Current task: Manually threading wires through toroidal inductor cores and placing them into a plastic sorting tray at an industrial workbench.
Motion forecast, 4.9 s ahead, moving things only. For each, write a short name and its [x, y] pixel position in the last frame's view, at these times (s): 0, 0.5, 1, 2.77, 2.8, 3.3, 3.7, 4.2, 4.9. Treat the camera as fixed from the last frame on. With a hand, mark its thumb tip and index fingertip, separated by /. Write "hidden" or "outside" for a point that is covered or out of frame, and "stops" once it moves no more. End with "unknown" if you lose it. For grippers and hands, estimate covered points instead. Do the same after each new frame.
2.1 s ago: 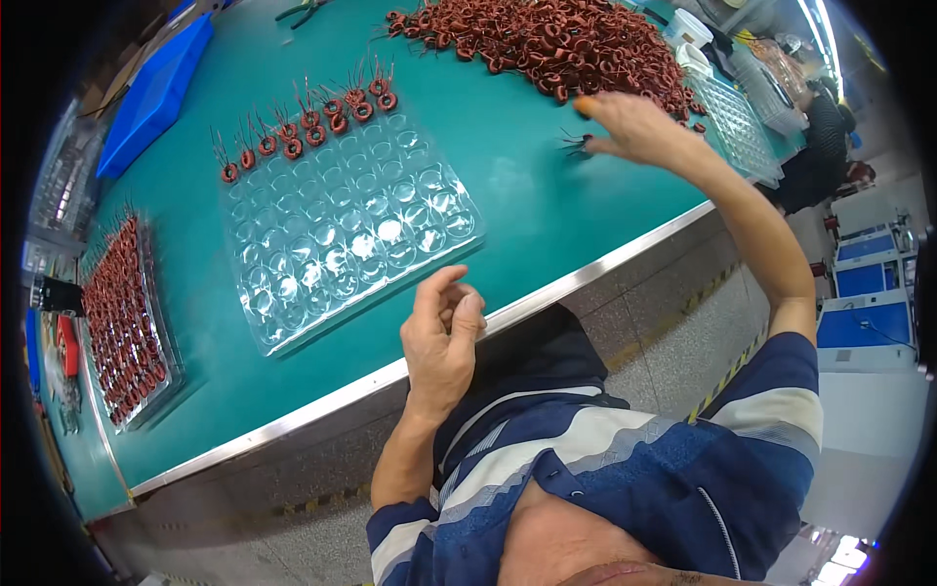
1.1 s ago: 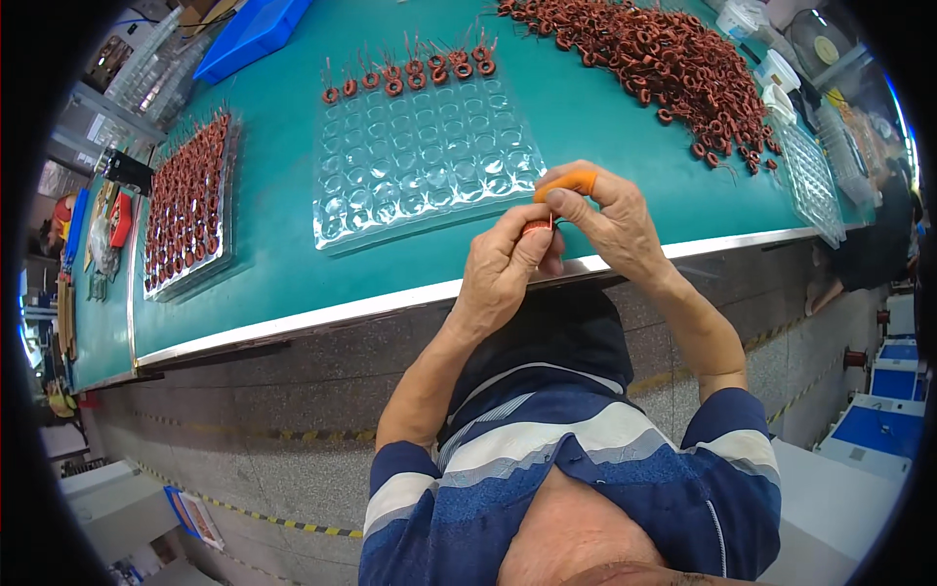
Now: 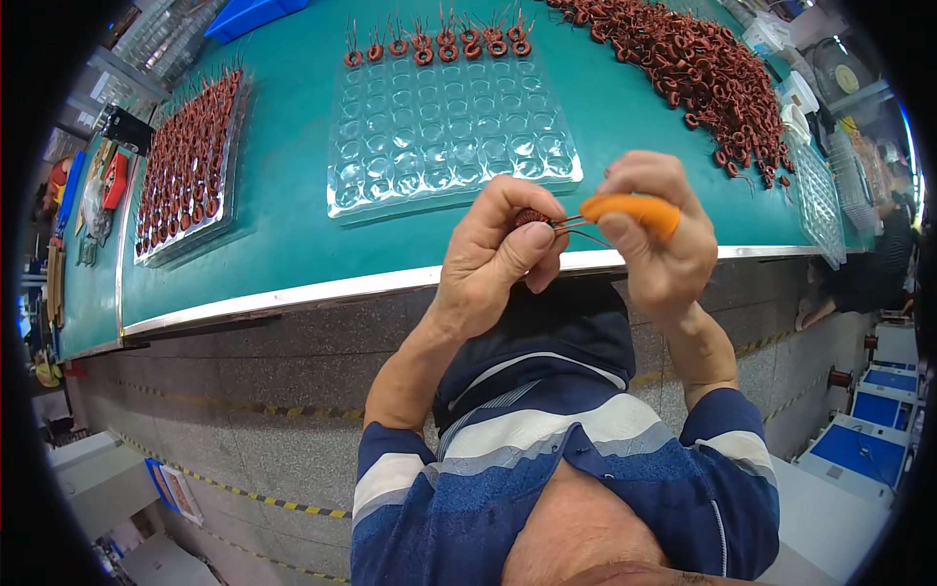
copper-wound toroidal inductor: [531, 223] [494, 202] [520, 200] [526, 234] [526, 236] [533, 225] [529, 231] [530, 223] [522, 227]
left hand: [546, 227]/[555, 207] [514, 201]/[517, 185] [541, 212]/[542, 177] [547, 238]/[550, 226] [547, 238]/[551, 229] [548, 224]/[548, 213] [542, 250]/[535, 214] [533, 222]/[542, 206] [540, 229]/[539, 211]
right hand: [593, 221]/[598, 204] [566, 193]/[549, 177] [553, 207]/[547, 194] [583, 210]/[579, 198] [586, 209]/[581, 195] [575, 211]/[566, 213] [562, 210]/[556, 220] [569, 206]/[567, 212] [571, 202]/[578, 169]

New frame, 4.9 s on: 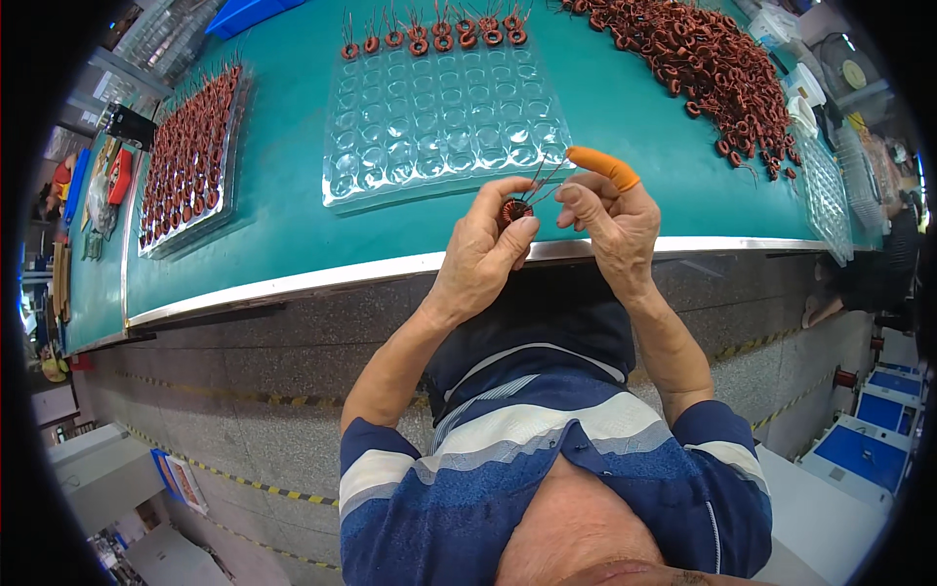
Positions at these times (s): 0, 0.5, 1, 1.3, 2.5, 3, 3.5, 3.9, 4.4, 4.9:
copper-wound toroidal inductor: [515, 214] [509, 206] [400, 39] [395, 50] stops
copper-wound toroidal inductor: hidden hidden hidden hidden hidden outside [562, 115] [523, 147] [534, 171] [508, 153]
left hand: [532, 216]/[532, 198] [523, 213]/[518, 190] [510, 213]/[508, 190] [517, 219]/[517, 194] [513, 230]/[516, 212] [515, 223]/[515, 208] [572, 146]/[543, 86] [503, 124]/[530, 139] [557, 183]/[556, 141] [529, 157]/[525, 131]
right hand: [563, 188]/[571, 155] [541, 196]/[534, 176] [400, 25]/[399, 24] [404, 30]/[401, 11] [568, 11]/[559, 7] outside [603, 73]/[582, 64] [590, 139]/[578, 95] [568, 124]/[551, 122] [568, 200]/[557, 169]

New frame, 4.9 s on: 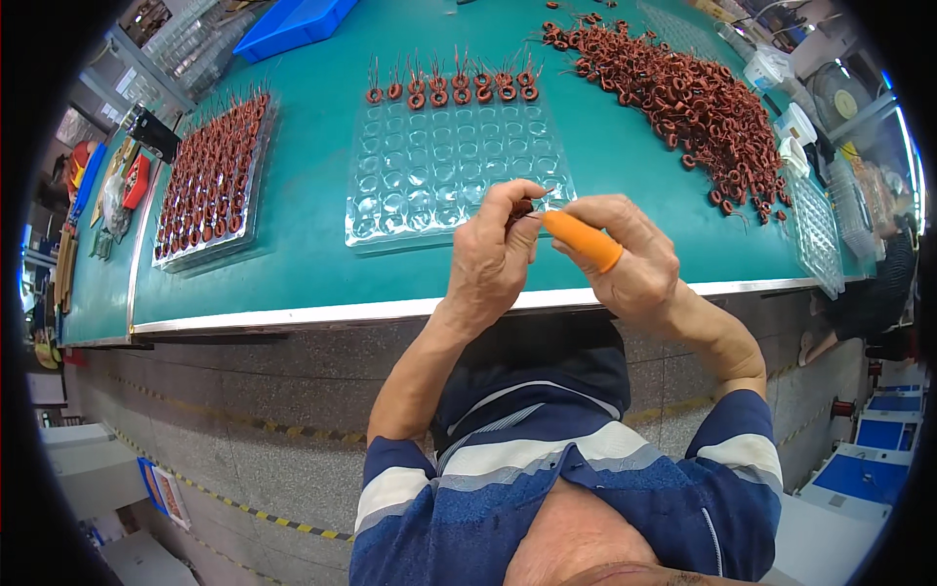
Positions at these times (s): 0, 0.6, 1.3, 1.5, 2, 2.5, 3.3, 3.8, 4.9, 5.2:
copper-wound toroidal inductor: [520, 209] [513, 239] [501, 220] [498, 224] [509, 245] [500, 248] [521, 253] [526, 248] [506, 217] [508, 213]
left hand: [537, 213]/[535, 189] [525, 234]/[526, 223] [519, 228]/[510, 198] [515, 236]/[509, 207] [525, 247]/[524, 227] [507, 245]/[522, 237] [530, 272]/[525, 231] [534, 267]/[526, 229] [507, 219]/[521, 196] [515, 216]/[528, 193]
right hand: [571, 254]/[564, 227] [576, 213]/[571, 197] [556, 213]/[539, 210] [579, 189]/[552, 213] [565, 195]/[551, 206] [556, 227]/[558, 213] [550, 224]/[545, 238] [550, 219]/[546, 225] [527, 218]/[527, 229] [540, 210]/[533, 214]

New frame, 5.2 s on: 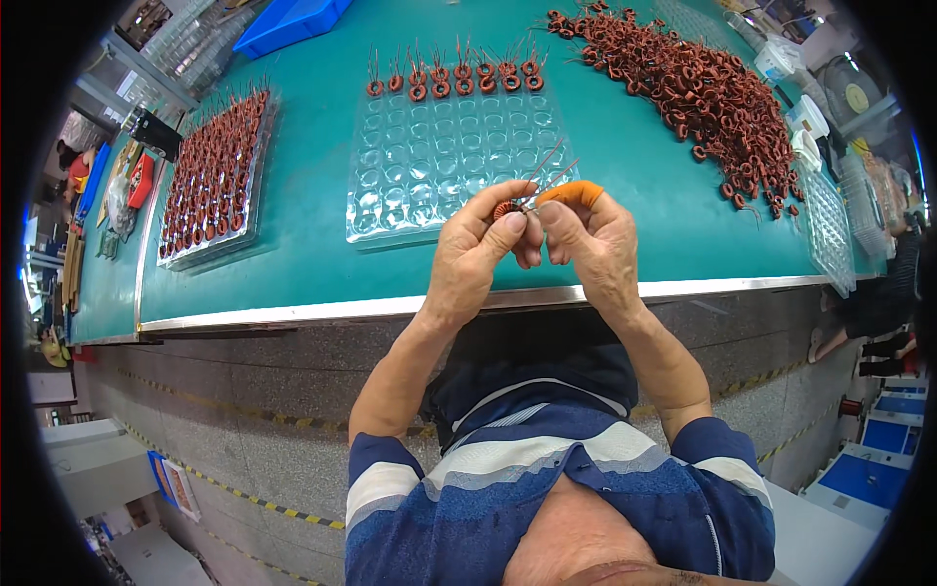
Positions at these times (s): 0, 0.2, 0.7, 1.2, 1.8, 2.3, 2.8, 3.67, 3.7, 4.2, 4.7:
copper-wound toroidal inductor: [508, 212] [506, 214] [494, 218] [488, 229] [383, 82] [390, 94] stops
copper-wound toroidal inductor: hidden hidden hidden hidden hidden hidden hidden [665, 57] [665, 57] [630, 130] [640, 134]
left hand: [519, 213]/[533, 188] [522, 212]/[537, 199] [508, 209]/[522, 207] [506, 222]/[514, 218] [513, 236]/[516, 225] [501, 242]/[505, 234] [509, 239]/[516, 231] [500, 231]/[508, 226] [504, 232]/[512, 227] [598, 160]/[582, 136] [626, 125]/[619, 128]
right hand: [545, 207]/[538, 210] [552, 200]/[543, 204] [546, 191]/[548, 164] [518, 222]/[516, 198] [401, 66]/[398, 64] [437, 74]/[423, 57] [682, 65]/[682, 57] [691, 42]/[688, 33] [683, 45]/[679, 36] [654, 107]/[646, 96] [667, 114]/[664, 101]

